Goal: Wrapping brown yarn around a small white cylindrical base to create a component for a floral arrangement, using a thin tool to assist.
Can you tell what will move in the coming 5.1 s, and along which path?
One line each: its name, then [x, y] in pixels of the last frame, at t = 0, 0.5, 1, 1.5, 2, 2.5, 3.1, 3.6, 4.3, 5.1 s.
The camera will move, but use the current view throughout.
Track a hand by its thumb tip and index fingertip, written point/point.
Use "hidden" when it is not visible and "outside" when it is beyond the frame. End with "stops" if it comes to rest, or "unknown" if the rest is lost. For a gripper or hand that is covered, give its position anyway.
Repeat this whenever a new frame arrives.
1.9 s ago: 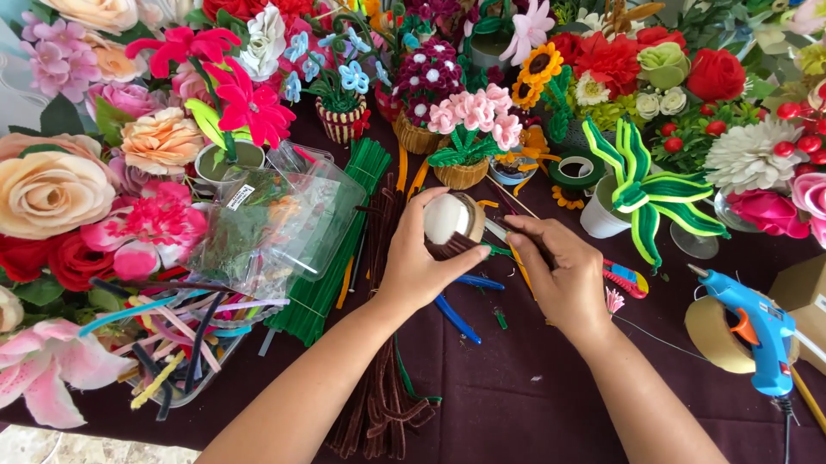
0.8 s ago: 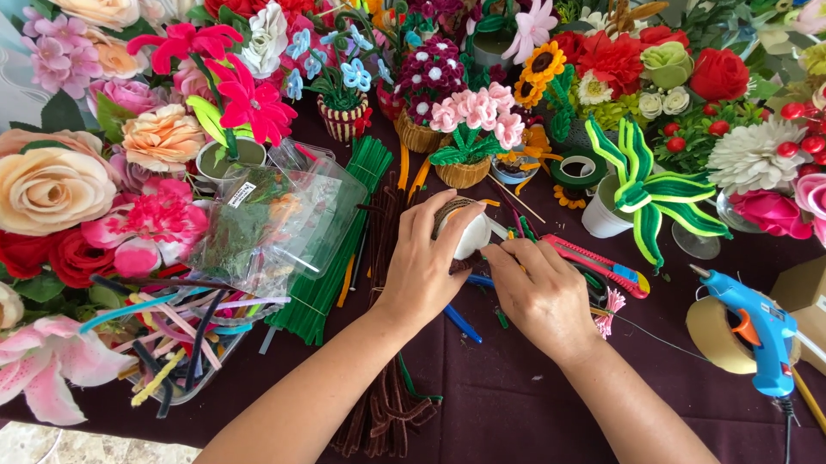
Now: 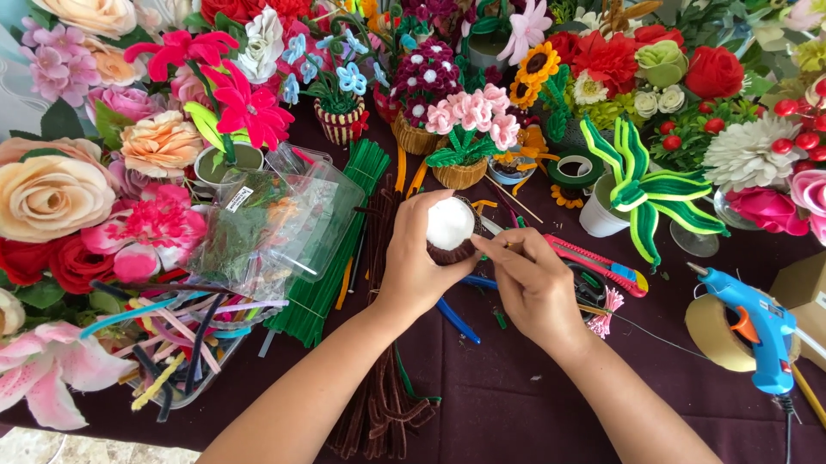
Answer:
small white cylindrical base wrapped in brown: [452, 229] [451, 224] [454, 225] [457, 234] [457, 235] [443, 227] [419, 209] [419, 208] [427, 212] [400, 202]
blue-handled cutting pliers: [458, 299] [458, 299] [458, 299] [458, 299] [458, 299] [458, 299] [455, 279] [471, 254] [470, 257] [443, 287]
brown pipe cleaner: [485, 245] [477, 244] [483, 250] [485, 253] [482, 254] [472, 223] [460, 189] [467, 195] [475, 201] hidden
left hand: [479, 254]/[453, 190] [478, 260]/[449, 195] [475, 253]/[454, 202] [464, 239]/[452, 205] [473, 248]/[465, 210] [454, 223]/[448, 199] [416, 198]/[407, 175] [424, 207]/[409, 181] [440, 214]/[422, 183] [397, 198]/[385, 178]
right hand: [500, 253]/[476, 241] [488, 252]/[480, 243] [489, 252]/[478, 246] [484, 253]/[476, 246] [482, 256]/[474, 251] [482, 261]/[488, 260] [461, 308]/[467, 263] [478, 268]/[455, 252] [482, 257]/[454, 254] [436, 309]/[456, 264]

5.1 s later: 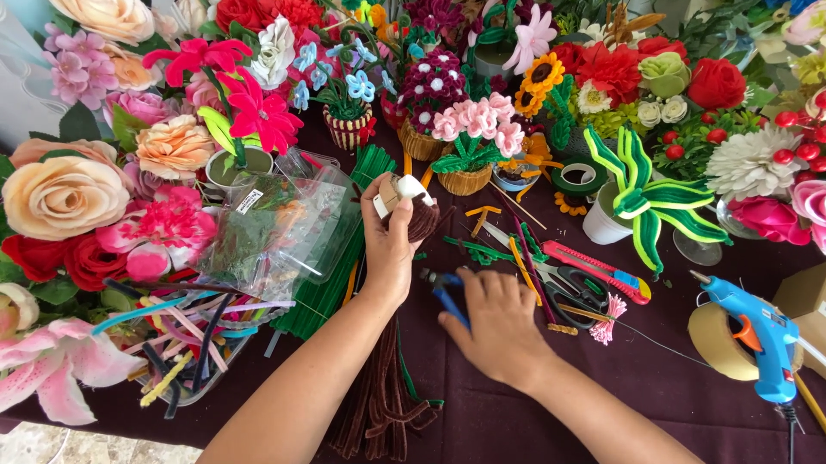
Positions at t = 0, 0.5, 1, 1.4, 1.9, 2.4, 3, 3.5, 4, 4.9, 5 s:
small white cylindrical base wrapped in brown: [407, 206] [456, 229] [469, 239] [464, 233] [468, 234] [464, 230] [432, 213] [458, 237] [463, 247] [454, 239] [455, 238]
blue-handled cutting pliers: [448, 291] [460, 310] stops
left hand: [404, 203]/[392, 184] [471, 246]/[457, 197] [481, 264]/[477, 208] [481, 254]/[464, 198] [484, 262]/[470, 198] [481, 253]/[474, 197] [443, 212]/[433, 177] [489, 256]/[468, 199] [489, 256]/[476, 210] [473, 235]/[468, 207] [474, 237]/[467, 207]
right hand: [440, 313]/[461, 268] [510, 245]/[499, 236] [487, 255]/[478, 260] [487, 253]/[485, 251] [482, 259]/[490, 250] [488, 254]/[485, 248] [480, 250]/[478, 243] [510, 241]/[511, 237] [480, 260]/[480, 257] [481, 256]/[481, 248] [481, 256]/[477, 251]

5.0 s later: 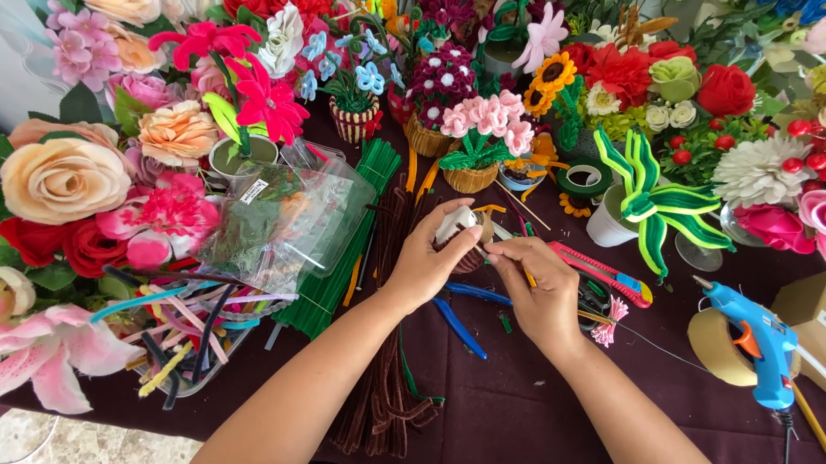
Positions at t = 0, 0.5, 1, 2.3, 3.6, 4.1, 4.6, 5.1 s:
small white cylindrical base wrapped in brown: [462, 235] [464, 235] [463, 234] [464, 260] [471, 253] [475, 262] stops
left hand: [482, 234]/[475, 203] [489, 239]/[477, 204] [478, 229]/[473, 210] [489, 251]/[485, 255] [496, 257]/[479, 233] [505, 288]/[491, 238] [494, 295]/[485, 238] [482, 297]/[488, 244]
right hand: [488, 253]/[485, 248] [491, 252]/[486, 249] [515, 239]/[504, 237] [497, 269]/[485, 262] [509, 258]/[503, 243] [496, 269]/[493, 260] [493, 278]/[486, 267] [489, 289]/[483, 283]

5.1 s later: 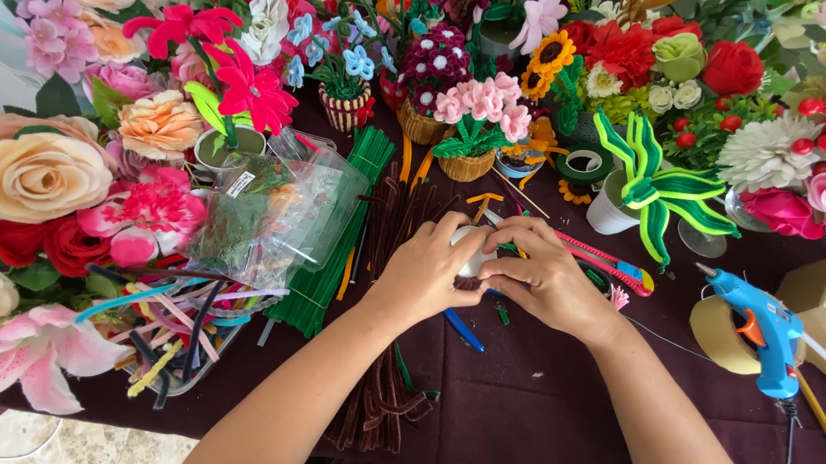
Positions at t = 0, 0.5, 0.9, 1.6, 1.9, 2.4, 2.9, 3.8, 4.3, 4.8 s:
small white cylindrical base wrapped in brown: [471, 256] [469, 244] [427, 198] [429, 209] [427, 208] [423, 203] [423, 204] [400, 200] [418, 242] [410, 233]
brown pipe cleaner: hidden hidden hidden hidden hidden hidden hidden [604, 196] [604, 183] [565, 172]
left hand: [479, 289]/[484, 235] [468, 273]/[488, 216] [452, 212]/[440, 164] [448, 212]/[438, 173] [443, 212]/[440, 180] [437, 206]/[435, 173] [437, 206]/[434, 175] [371, 185]/[421, 170] [398, 232]/[459, 226] [381, 225]/[450, 212]
right hand: [485, 282]/[479, 275] [484, 269]/[478, 262] [471, 263]/[465, 260] [371, 361]/[364, 366] [381, 379]/[376, 373] [646, 374]/[616, 385] [384, 383]/[346, 378] [687, 185]/[684, 188] [619, 183]/[618, 181] [727, 298]/[740, 275]

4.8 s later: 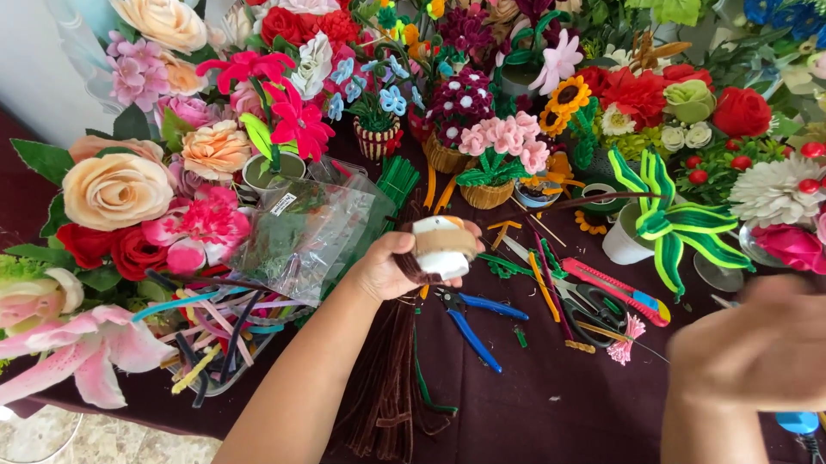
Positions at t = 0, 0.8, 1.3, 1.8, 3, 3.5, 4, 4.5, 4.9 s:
small white cylindrical base wrapped in brown: [436, 250] [443, 240] [461, 248] [472, 237] [475, 237] [475, 237] [466, 227] [475, 229] [468, 236]
brown pipe cleaner: [581, 200] [528, 220] [528, 227] [502, 252] [494, 258] [493, 259] [497, 246] [503, 255] [521, 271]
left hand: [412, 242]/[473, 233] [419, 201]/[476, 234] [451, 219]/[484, 238] [490, 260]/[478, 196] [483, 260]/[493, 208] [486, 259]/[485, 204] [499, 263]/[462, 197] [489, 248]/[472, 205] [466, 223]/[465, 207]
right hand: [731, 315]/[743, 296] [546, 244]/[537, 239] [547, 234]/[541, 230] [522, 250]/[513, 252] [507, 259]/[502, 259] [509, 260]/[499, 259] [514, 254]/[491, 235] [508, 253]/[495, 244] [494, 257]/[486, 254]

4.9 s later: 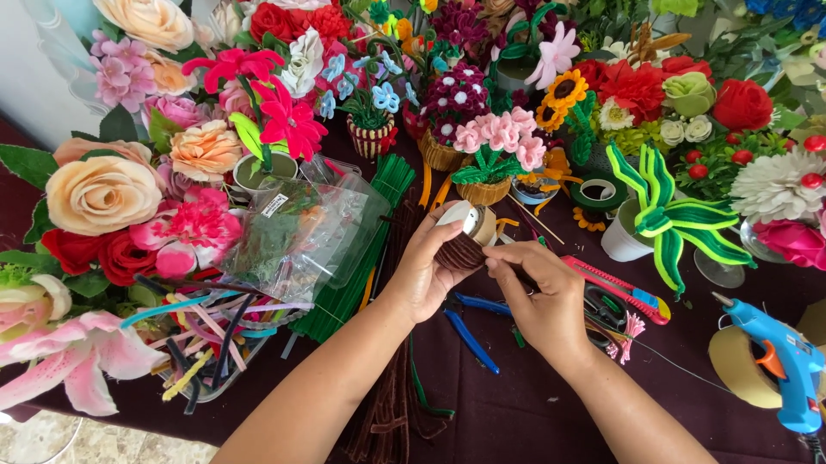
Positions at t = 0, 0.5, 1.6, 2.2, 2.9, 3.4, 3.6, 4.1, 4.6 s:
small white cylindrical base wrapped in brown: [465, 236] [469, 237] [471, 247] [447, 226] [451, 221] [459, 223] [459, 224] [448, 218] [438, 213]
blue-handled cutting pliers: [474, 320] [474, 320] [474, 320] [474, 320] [492, 278] [494, 277] [497, 282] [497, 285] [456, 316]
brown pipe cleaner: [518, 272] [521, 274] [522, 266] [534, 232] [522, 226] [544, 238] [554, 231] [517, 266] [517, 266]
left hand: [461, 223]/[461, 206] [464, 223]/[469, 212] [480, 250]/[484, 217] [453, 222]/[449, 194] [461, 226]/[446, 190] [475, 239]/[459, 197] [476, 241]/[461, 198] [463, 232]/[443, 191] [447, 222]/[426, 183]
right hand: [491, 258]/[482, 255] [495, 257]/[486, 254] [494, 254]/[489, 244] [454, 353]/[463, 288] [495, 278]/[480, 269] [495, 276]/[476, 281] [495, 276]/[477, 293] [492, 279]/[480, 285] [445, 327]/[463, 291]

